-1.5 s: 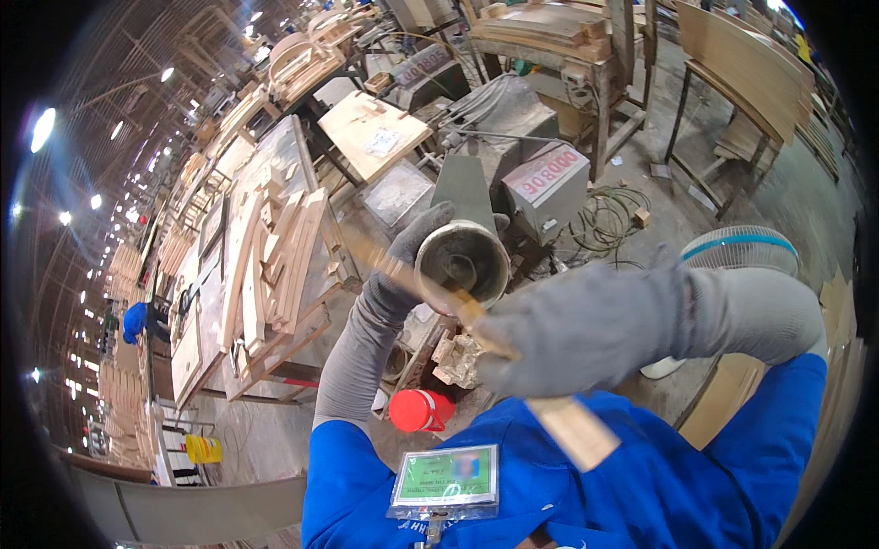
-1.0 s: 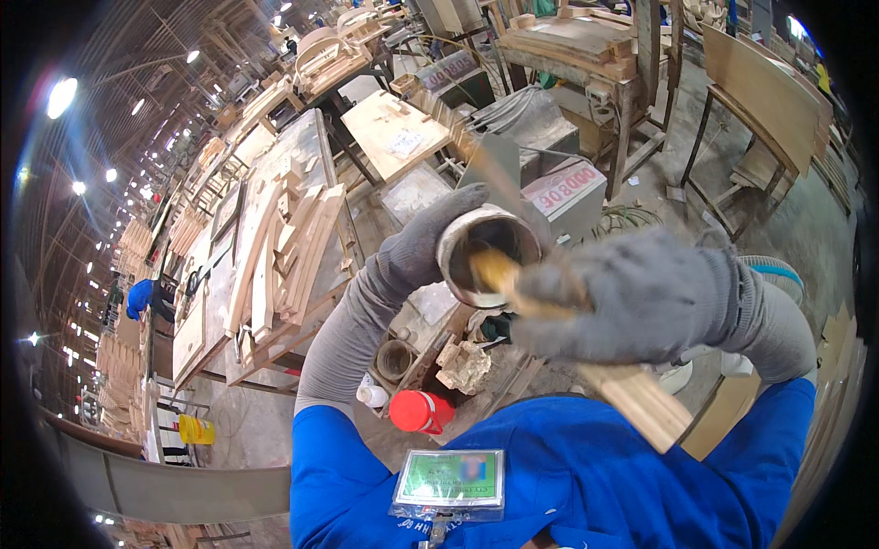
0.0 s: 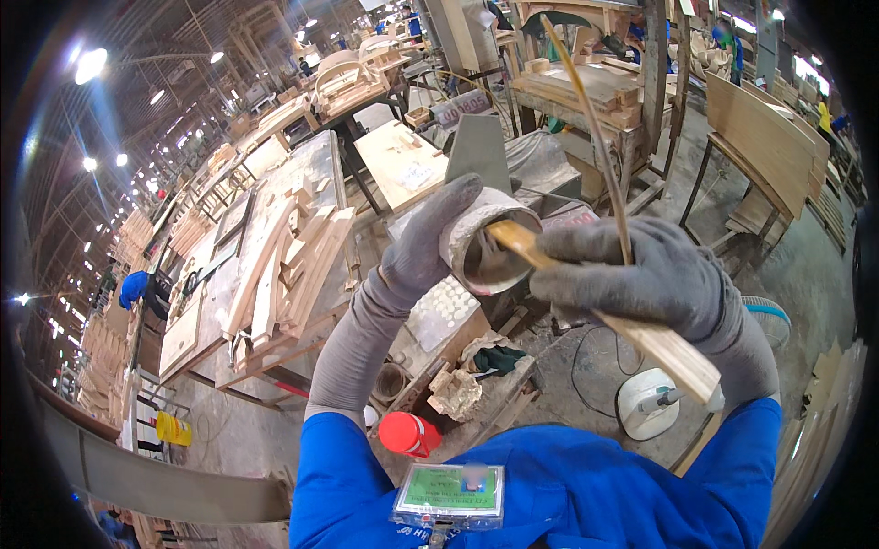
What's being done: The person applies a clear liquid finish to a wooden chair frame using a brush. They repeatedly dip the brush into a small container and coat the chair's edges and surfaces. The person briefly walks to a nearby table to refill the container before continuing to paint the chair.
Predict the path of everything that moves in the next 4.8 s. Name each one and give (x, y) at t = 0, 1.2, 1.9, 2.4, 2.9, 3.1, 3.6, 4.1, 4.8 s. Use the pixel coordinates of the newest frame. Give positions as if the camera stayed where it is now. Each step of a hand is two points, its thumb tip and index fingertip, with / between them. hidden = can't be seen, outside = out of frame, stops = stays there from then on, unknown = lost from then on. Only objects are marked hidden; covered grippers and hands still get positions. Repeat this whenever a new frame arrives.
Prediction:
white glue cup with green flat tab: (489, 237) (477, 237) (464, 264) (483, 299) (471, 298) (475, 292) (447, 285) (364, 325) (298, 475)
thin wooden glue brush: (602, 151) (592, 162) (600, 251) (466, 349) (557, 239) (581, 274) (576, 291) (562, 278) (398, 339)
flat wooden stirring stick: (604, 305) (603, 310) (565, 312) (529, 366) (515, 323) (505, 326) (481, 344) (490, 305) (398, 343)
left hand: (464, 204)/(479, 185) (454, 203)/(487, 197) (423, 253)/(461, 223) (452, 284)/(478, 268) (451, 285)/(471, 266) (472, 306)/(461, 269) (397, 289)/(427, 260) (376, 330)/(333, 315) (325, 468)/(281, 465)
right hand: (579, 325)/(536, 297) (589, 313)/(554, 294) (546, 349)/(537, 319) (550, 385)/(521, 367) (574, 350)/(547, 338) (560, 355)/(544, 336) (537, 378)/(514, 366) (532, 322)/(523, 306) (428, 357)/(407, 355)

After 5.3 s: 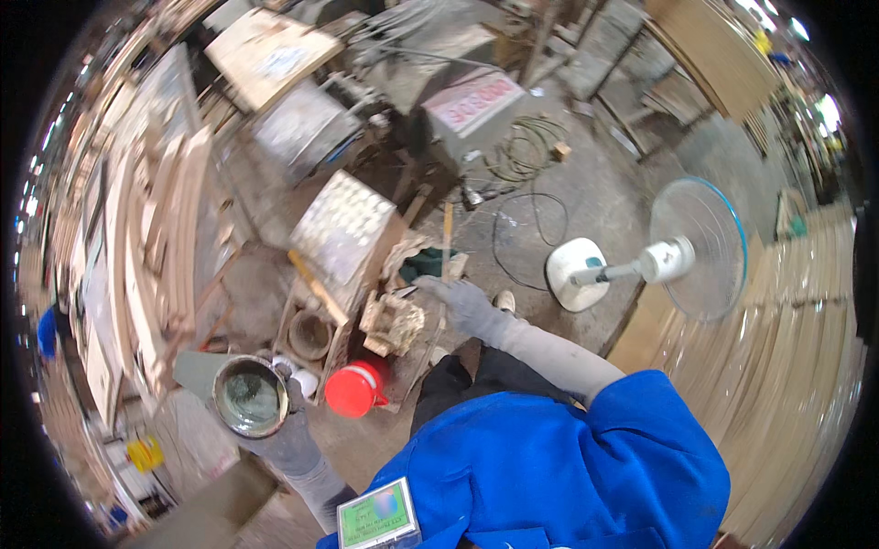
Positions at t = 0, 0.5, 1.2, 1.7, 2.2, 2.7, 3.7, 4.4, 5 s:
white glue cup with green flat tab: (249, 395) (484, 143) (630, 33) (698, 40) (746, 65) (794, 143) (785, 103) (785, 101) (774, 94)
thin wooden glue brush: (446, 250) (646, 257) (740, 156) (742, 87) (766, 101) (800, 177) (810, 152) (782, 101) (781, 91)
left hand: (285, 380)/(217, 382) (454, 116)/(480, 109) (639, 35)/(625, 24) (688, 18)/(700, 36) (740, 48)/(747, 61) (793, 132)/(798, 145) (781, 91)/(785, 98) (792, 107)/(784, 93) (773, 93)/(766, 83)
right hand: (438, 301)/(419, 282) (623, 274)/(625, 253) (740, 159)/(739, 157) (746, 91)/(750, 92) (766, 102)/(769, 105) (802, 179)/(805, 183) (809, 151)/(809, 148) (779, 95)/(779, 88) (779, 90)/(775, 86)

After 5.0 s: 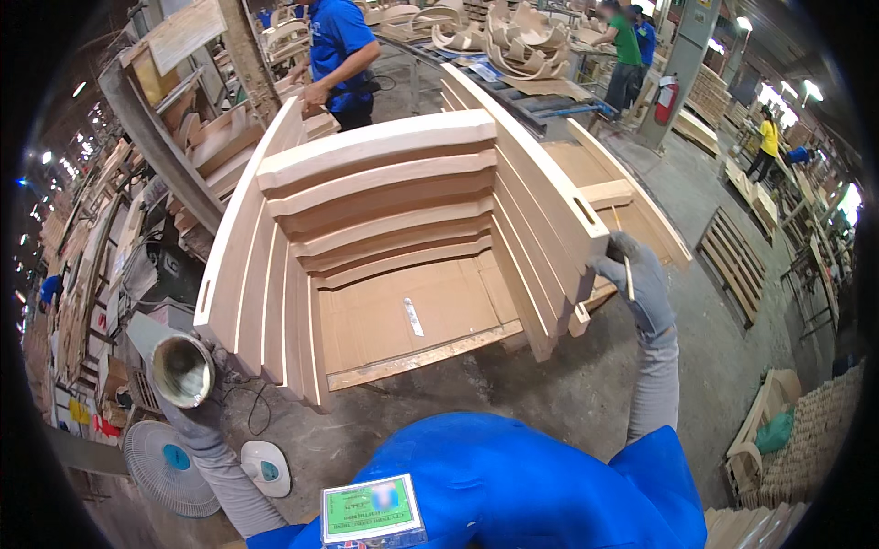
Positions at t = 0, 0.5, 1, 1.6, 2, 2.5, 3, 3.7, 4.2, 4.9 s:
white glue cup with green flat tab: (180, 369) (197, 290) (192, 354) (181, 405) (193, 386) (211, 376) (207, 379) (210, 442) (217, 451) (220, 452)
thin wooden glue brush: (624, 254) (588, 212) (428, 265) (250, 400) (275, 398) (286, 334) (288, 337) (213, 280) (215, 290) (220, 276)
wooden chair frame: (378, 140) (378, 122) (344, 133) stops
left hand: (188, 365)/(184, 338) (167, 285)/(196, 266) (150, 373)/(168, 331) (164, 433)/(168, 387) (192, 415)/(174, 391) (191, 425)/(188, 372) (196, 414)/(187, 382) (189, 475)/(182, 435) (200, 485)/(192, 451) (202, 490)/(193, 452)
right hand: (595, 260)/(595, 244) (562, 208)/(563, 197) (429, 273)/(423, 262) (252, 406)/(240, 391) (277, 408)/(265, 399) (295, 346)/(284, 327) (289, 333)/(285, 323) (197, 268)/(209, 266) (198, 278)/(208, 277) (200, 260)/(211, 254)

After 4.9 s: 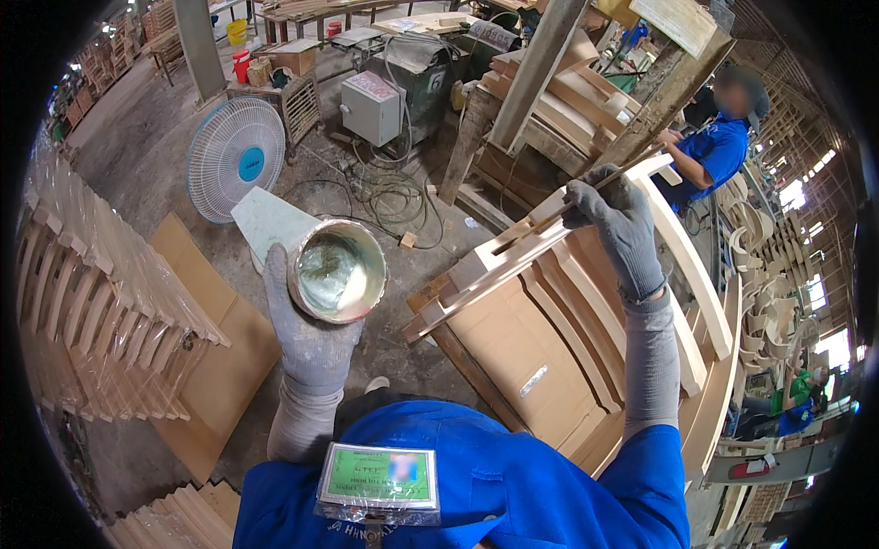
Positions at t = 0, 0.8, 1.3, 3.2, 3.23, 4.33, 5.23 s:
white glue cup with green flat tab: (336, 270) (333, 275) (330, 279) (458, 260) (461, 260) (662, 508) (658, 496)
thin wooden glue brush: (560, 211) (562, 200) (555, 205) (580, 342) (572, 347) outside (675, 512)
left hand: (268, 261)/(312, 229) (294, 287)/(294, 240) (290, 280)/(279, 242) (396, 216)/(459, 206) (404, 219)/(463, 208) (659, 511)/(680, 461) (647, 495)/(667, 465)
right hand: (575, 185)/(573, 187) (551, 191)/(552, 196) (538, 205)/(541, 204) (540, 331)/(563, 313) (532, 334)/(554, 317) outside (683, 517)/(688, 507)

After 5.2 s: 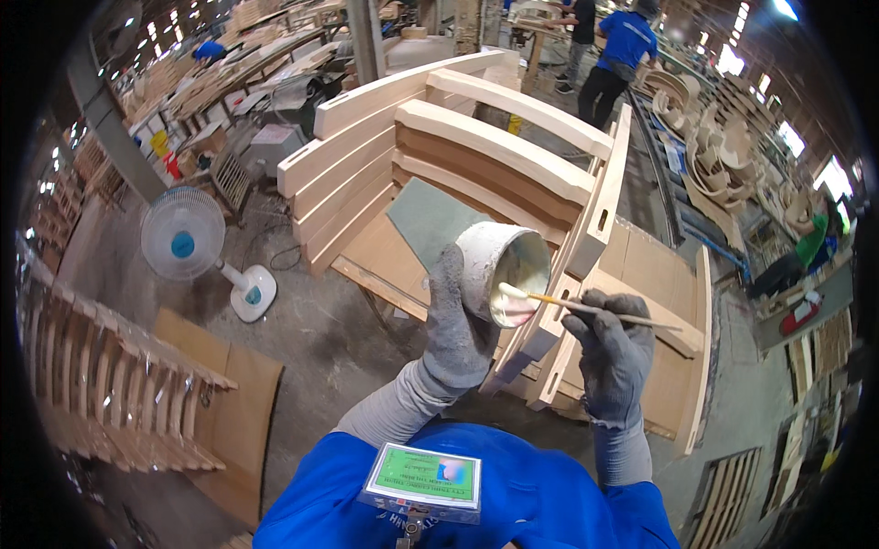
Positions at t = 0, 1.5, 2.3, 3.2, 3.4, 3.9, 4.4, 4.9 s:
white glue cup with green flat tab: (501, 273) (393, 315) (379, 326) (364, 333) (365, 333) (366, 334) (354, 364) (362, 411)
thin wooden glue brush: (591, 309) (609, 252) (607, 236) (586, 249) (595, 246) (598, 255) (585, 254) (578, 249)
left hand: (437, 254)/(493, 235) (329, 323)/(370, 280) (320, 335)/(353, 287) (304, 347)/(336, 298) unknown
right hand: (610, 312)/(610, 297) (609, 244)/(598, 239) (601, 230)/(596, 226) (571, 265)/(569, 261) (580, 257)/(586, 255) (582, 278)/(581, 273) (573, 287)/(569, 275) (571, 276)/(567, 263)

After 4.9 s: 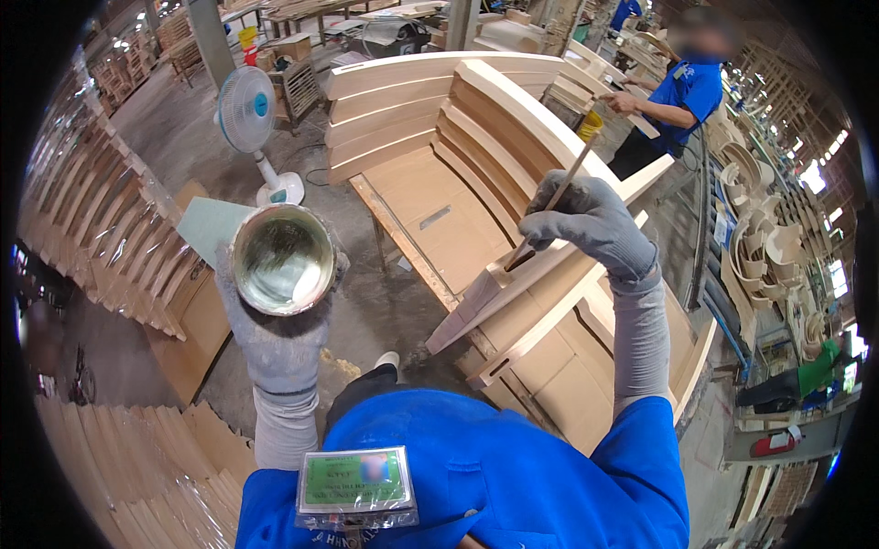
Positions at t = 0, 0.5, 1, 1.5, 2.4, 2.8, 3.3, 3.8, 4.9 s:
white glue cup with green flat tab: (282, 259) (301, 277) (311, 172) (341, 104) (379, 90) (349, 115) (303, 90) (300, 83) (317, 81)
thin wooden glue brush: (552, 203) (595, 213) (666, 243) (630, 241) (542, 216) (447, 196) (337, 86) (306, 104) (336, 95)
wooden chair frame: (536, 117) (536, 117) (536, 117) (536, 121) (556, 109) stops
left hand: (221, 262)/(264, 214) (235, 276)/(284, 233) (269, 160)/(304, 142) (322, 86)/(347, 85) (356, 75)/(384, 73) (308, 97)/(346, 93) (268, 84)/(307, 77) (277, 90)/(291, 81) (301, 95)/(303, 83)
right hand: (533, 223)/(539, 218) (610, 207)/(608, 194) (657, 208)/(665, 193) (603, 240)/(626, 224) (677, 181)/(678, 173) (440, 208)/(457, 196) (325, 90)/(336, 79) (301, 114)/(303, 96) (336, 95)/(346, 89)

